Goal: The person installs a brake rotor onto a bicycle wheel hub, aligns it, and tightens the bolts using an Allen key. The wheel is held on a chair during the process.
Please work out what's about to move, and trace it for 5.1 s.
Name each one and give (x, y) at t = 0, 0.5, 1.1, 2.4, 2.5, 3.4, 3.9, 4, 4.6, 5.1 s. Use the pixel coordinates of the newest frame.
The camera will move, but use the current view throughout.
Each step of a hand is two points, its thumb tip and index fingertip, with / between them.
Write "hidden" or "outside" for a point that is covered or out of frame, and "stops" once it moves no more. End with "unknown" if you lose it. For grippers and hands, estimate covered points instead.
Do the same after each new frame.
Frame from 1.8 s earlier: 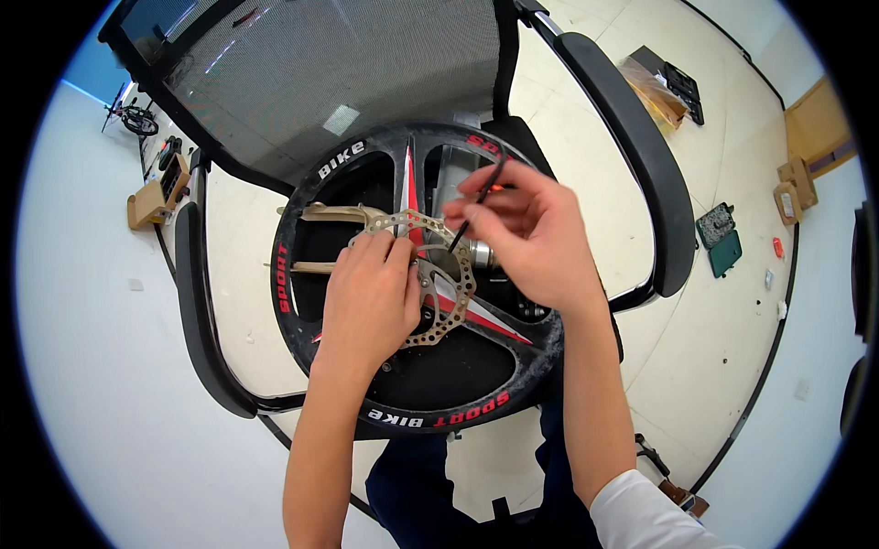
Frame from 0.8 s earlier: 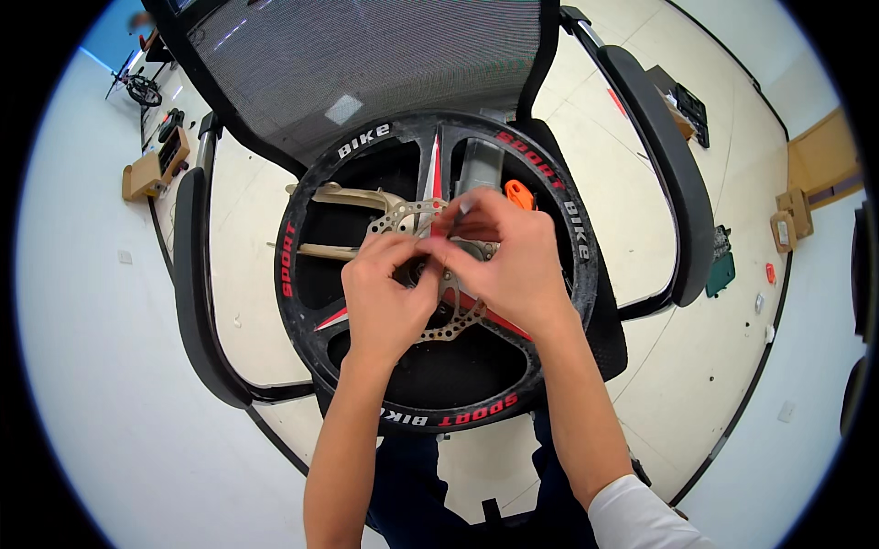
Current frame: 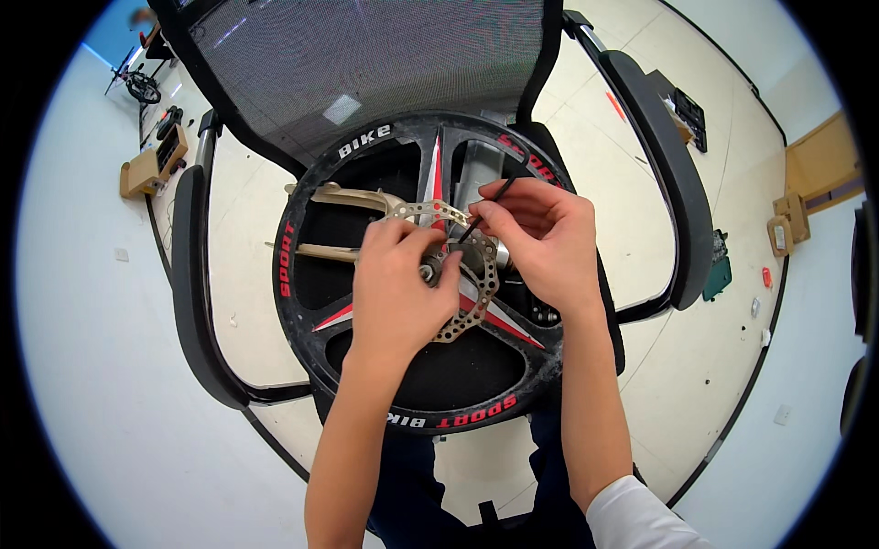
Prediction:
black Allen key: (489, 203) (476, 229) (462, 240) (438, 234) (438, 234) (438, 267) (335, 321) (343, 318) (342, 307) (342, 310)
small rotor bolt: hidden (445, 277) hidden hidden hidden hidden hidden hidden (458, 277) (468, 271)
left hand: (441, 253)/(438, 241) (418, 293)/(412, 283) (422, 241)/(438, 208) (440, 247)/(444, 212) (439, 247)/(444, 208) (422, 246)/(428, 224) (319, 303)/(309, 288) (324, 300)/(316, 287) (332, 295)/(326, 282) (333, 297)/(327, 284)
right hand: (484, 207)/(481, 199) (465, 246)/(470, 240) (456, 266)/(452, 253) (449, 273)/(442, 257) (450, 274)/(441, 258) (455, 284)/(457, 271) (447, 286)/(453, 275) (445, 288)/(454, 276) (458, 286)/(459, 271) (457, 283)/(460, 272)

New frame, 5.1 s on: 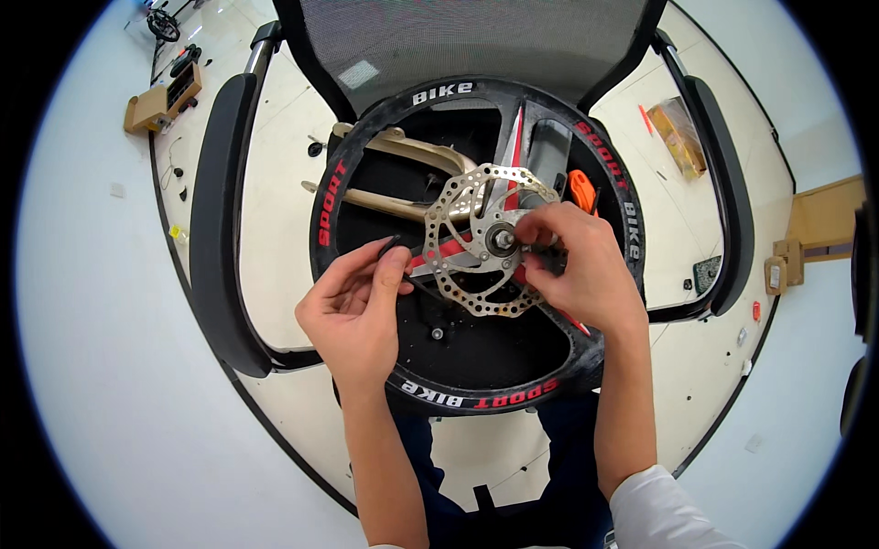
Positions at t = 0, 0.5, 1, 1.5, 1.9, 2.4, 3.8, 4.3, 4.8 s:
small rotor bolt: (525, 248) (522, 250) (520, 253) (522, 250) (522, 251) (505, 360) stops
left hand: (395, 252)/(386, 237) (394, 251)/(386, 238) (398, 251)/(390, 239) (399, 250)/(389, 240) (399, 250)/(391, 238) (386, 255)/(378, 243) (410, 248)/(421, 268) (397, 253)/(405, 280) (398, 256)/(403, 283)
right hand: (526, 257)/(531, 247) (531, 257)/(541, 247) (523, 258)/(532, 245) (532, 256)/(537, 244) (532, 265)/(540, 250) (529, 359)/(535, 343) (536, 255)/(515, 237) (547, 272)/(542, 267) (537, 276)/(530, 272)

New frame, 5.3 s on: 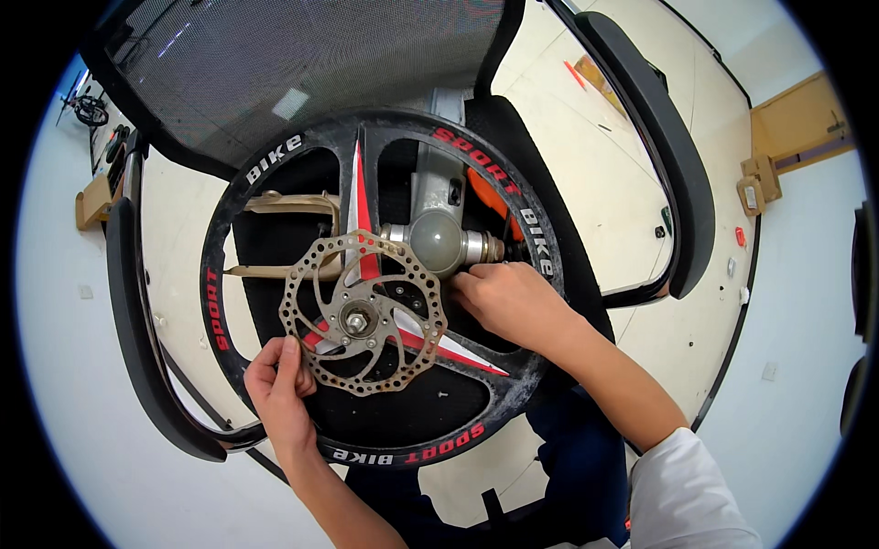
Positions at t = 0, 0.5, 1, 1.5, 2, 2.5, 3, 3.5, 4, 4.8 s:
black Allen key: hidden hidden hidden hidden hidden hidden (359, 372) (420, 322) (387, 345) (393, 341)
left hand: (287, 335)/(301, 358) (272, 335)/(288, 347) (267, 339)/(286, 349) (283, 335)/(300, 347) (294, 329)/(315, 341) (229, 362)/(258, 344) (334, 411)/(328, 347) (380, 351)/(369, 337) (384, 345)/(375, 335) (395, 343)/(378, 338)
right hand: (460, 297)/(465, 289) (445, 324)/(443, 299) (434, 308)/(412, 287) (426, 295)/(438, 298) (493, 338)/(494, 325) (420, 433)/(413, 407) (383, 390)/(390, 382) (403, 342)/(399, 328) (400, 344)/(392, 320) (369, 352)/(382, 302)

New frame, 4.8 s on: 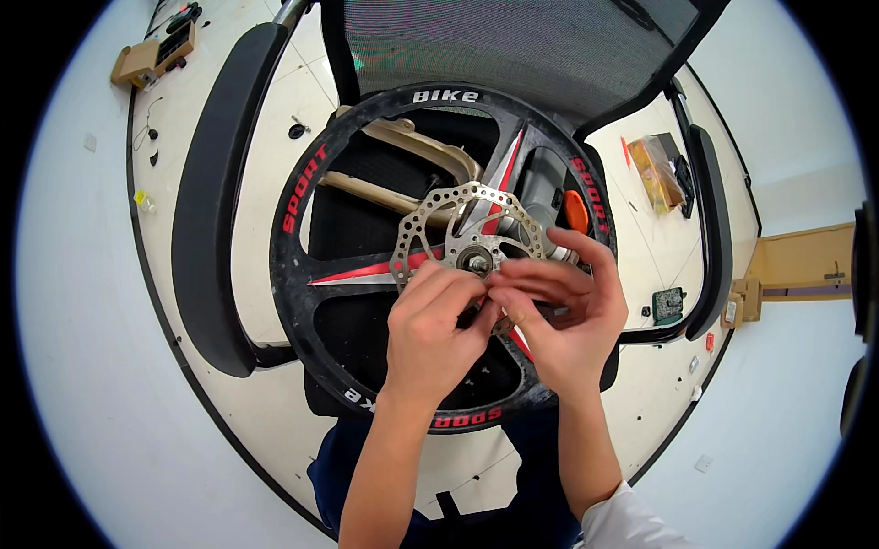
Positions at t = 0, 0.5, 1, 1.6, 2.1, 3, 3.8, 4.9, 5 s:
black Allen key: (529, 285) (515, 291) (517, 279) (574, 269) (570, 274) hidden (549, 272) (508, 279) (503, 278)
left hand: (488, 297)/(487, 286) (483, 301)/(487, 280) (474, 296)/(469, 285) (476, 289)/(464, 289) (469, 296)/(462, 290) (471, 296)/(466, 289) (469, 295)/(467, 281) (463, 388)/(464, 373) (462, 382)/(464, 363)
right hand: (502, 289)/(531, 251) (506, 298)/(493, 251) (506, 295)/(513, 264) (570, 275)/(571, 251) (562, 281)/(559, 258) unknown

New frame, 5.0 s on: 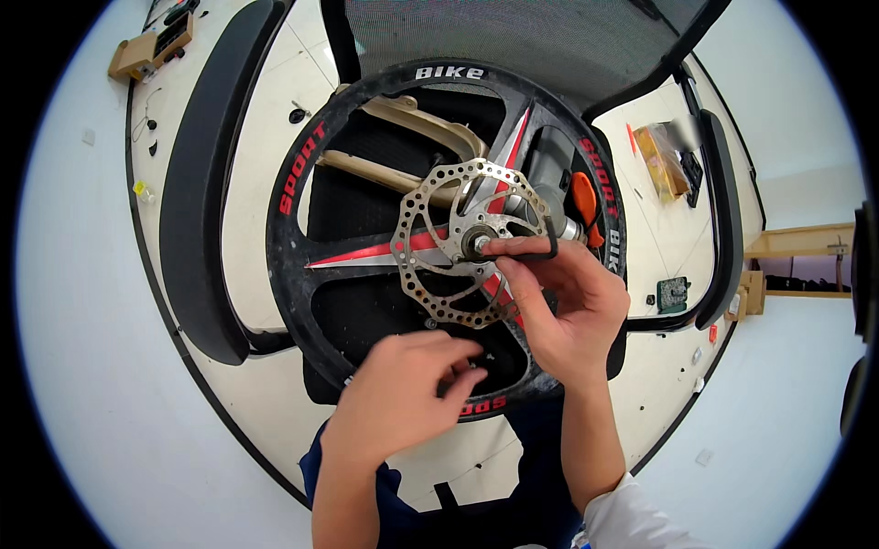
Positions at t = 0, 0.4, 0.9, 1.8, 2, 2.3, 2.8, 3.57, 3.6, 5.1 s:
black Allen key: (519, 257) (483, 255) (467, 264) (525, 254) (505, 247) (512, 247) (518, 249) (564, 241) (570, 240) (577, 225)
left hand: (473, 368)/(475, 348) (424, 276)/(425, 250) (426, 265)/(425, 248) (473, 263)/(480, 247) (470, 263)/(470, 249) (470, 263)/(466, 245) (463, 269)/(468, 245) (458, 268)/(457, 250) (457, 267)/(457, 250) (449, 266)/(453, 252)
right hand: (508, 265)/(511, 241) (471, 276)/(473, 243) (463, 278)/(468, 247) (538, 250)/(516, 219) (503, 264)/(507, 218) (494, 256)/(502, 224) (487, 263)/(495, 227) (544, 253)/(552, 230) (552, 250)/(560, 227) (574, 224)/(574, 219)

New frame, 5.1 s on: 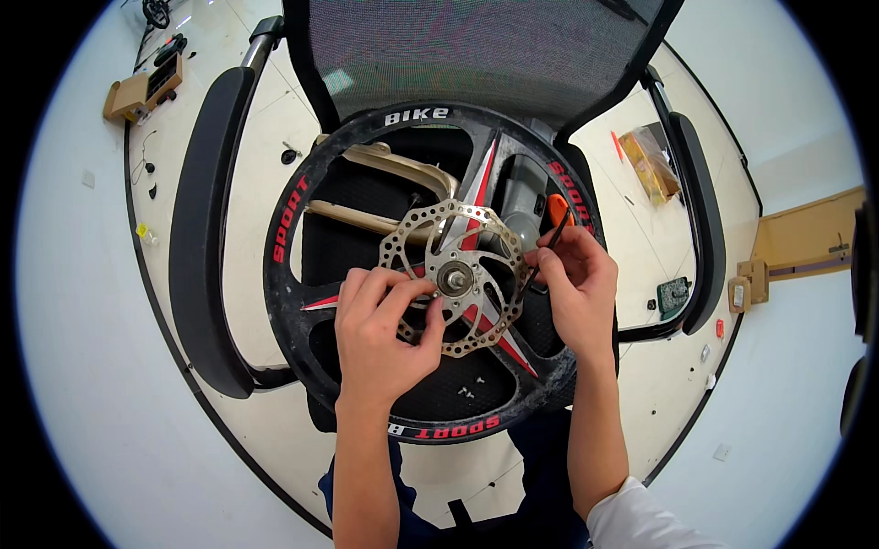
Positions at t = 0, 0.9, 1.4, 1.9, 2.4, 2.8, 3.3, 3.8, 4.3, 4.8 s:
black Allen key: (547, 251) (545, 250) (554, 246) (552, 247) (550, 246) hidden hidden hidden (505, 333) (517, 273)
silver perforated brake rotor: (453, 277) (453, 277) (453, 277) (453, 277) (453, 277) (453, 278) (465, 275) (513, 251) (450, 288) (451, 279)
left hand: (426, 302)/(427, 289) (430, 301)/(425, 291) (435, 301)/(423, 302) (434, 303)/(427, 287) (436, 295)/(423, 293) (384, 280)/(375, 292) (345, 273)/(338, 263) (363, 274)/(390, 273) (390, 272)/(396, 293) (392, 263)/(387, 279)
right hand: (543, 251)/(544, 246) (543, 250)/(542, 243) (548, 249)/(548, 243) (546, 253)/(546, 244) (547, 255)/(540, 250) (512, 264)/(509, 268) (554, 260)/(562, 274) (514, 337)/(526, 346) (479, 329)/(495, 312) (513, 271)/(510, 250)

